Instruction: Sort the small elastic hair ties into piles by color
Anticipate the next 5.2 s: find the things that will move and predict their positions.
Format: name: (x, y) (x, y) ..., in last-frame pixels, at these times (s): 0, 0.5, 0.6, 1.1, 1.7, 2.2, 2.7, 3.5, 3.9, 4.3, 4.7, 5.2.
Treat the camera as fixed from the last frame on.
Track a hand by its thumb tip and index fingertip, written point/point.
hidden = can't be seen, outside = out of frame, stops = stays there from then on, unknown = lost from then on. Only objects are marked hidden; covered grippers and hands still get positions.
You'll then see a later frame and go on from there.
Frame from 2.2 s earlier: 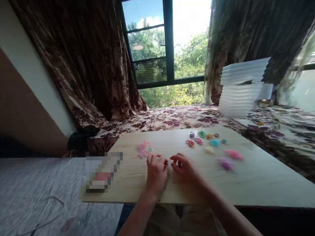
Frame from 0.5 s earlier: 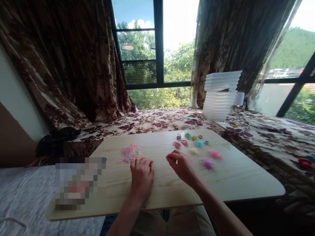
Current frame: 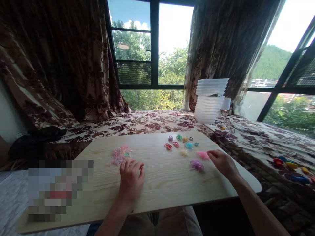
small pink hair tie: hidden hidden hidden hidden hidden (129, 166) (153, 172) (156, 172) (160, 168) (198, 155) (206, 151) hidden
left hand: (141, 166)/(144, 166) (141, 166)/(145, 167) (142, 166)/(145, 167) (112, 170)/(116, 172) (120, 167)/(121, 173) (127, 168)/(129, 172) (150, 173)/(152, 176) (150, 172)/(152, 176) (146, 169)/(150, 169) (146, 170)/(151, 168) (147, 171)/(152, 168) (137, 163)/(142, 162)
right hand: (206, 152)/(207, 152) (210, 152)/(208, 151) (198, 154)/(195, 153) (160, 170)/(157, 171) (159, 170)/(157, 172) (160, 170)/(158, 173) (159, 171)/(156, 170) (159, 170)/(156, 174) (162, 166)/(160, 171) (200, 155)/(196, 156) (208, 150)/(205, 150) (153, 169)/(149, 164)

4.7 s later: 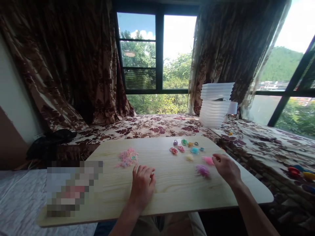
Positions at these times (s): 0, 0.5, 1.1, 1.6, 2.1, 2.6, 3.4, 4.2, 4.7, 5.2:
small pink hair tie: hidden hidden hidden hidden hidden (129, 154) (155, 173) (156, 174) (159, 173) (159, 172)
left hand: (153, 174)/(158, 171) (144, 166)/(148, 166) (123, 166)/(127, 167) (130, 161)/(131, 163) (129, 159)/(130, 163) (127, 158)/(130, 161) (150, 174)/(153, 176) (151, 175)/(154, 174) (146, 171)/(151, 172) (150, 175)/(154, 173)
right hand: (214, 155)/(211, 156) (159, 173)/(155, 167) (161, 174)/(156, 170) (161, 174)/(156, 173) (160, 174)/(156, 176) (160, 175)/(156, 177) (161, 175)/(156, 176) (160, 175)/(157, 180) (160, 173)/(158, 178) (161, 173)/(158, 176)

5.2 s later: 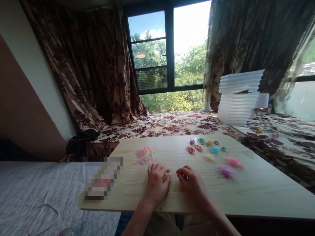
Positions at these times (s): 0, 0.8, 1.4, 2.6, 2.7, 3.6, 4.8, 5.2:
small pink hair tie: (176, 172) (242, 160) hidden hidden hidden hidden hidden hidden
left hand: (168, 175)/(171, 173) (167, 173)/(170, 174) (167, 173)/(170, 174) (131, 161)/(135, 161) (132, 161)/(135, 161) (133, 160)/(136, 163) (134, 159)/(138, 159) (135, 159)/(139, 159)
right hand: (179, 173)/(176, 176) (244, 160)/(240, 161) (217, 161)/(214, 160) (180, 172)/(178, 174) stops

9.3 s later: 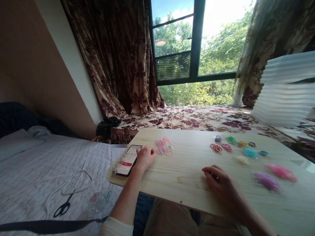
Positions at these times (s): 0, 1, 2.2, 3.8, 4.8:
small green hair tie: (170, 148) hidden (202, 169) hidden hidden

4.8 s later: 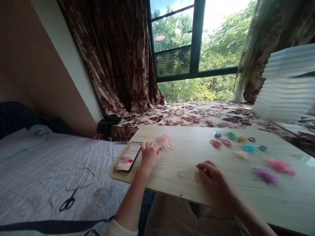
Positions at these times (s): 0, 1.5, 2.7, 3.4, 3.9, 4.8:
small pale hair tie: hidden hidden (175, 154) (199, 167) (199, 167) (209, 165)
left hand: (159, 150)/(162, 150) (161, 152)/(165, 153) (173, 155)/(177, 159) (194, 165)/(198, 168) (193, 166)/(197, 168) (192, 164)/(195, 165)
right hand: (200, 168)/(195, 169) (201, 169)/(196, 171) (201, 169)/(196, 170) (203, 168)/(198, 168) (203, 168)/(199, 168) (212, 164)/(208, 167)

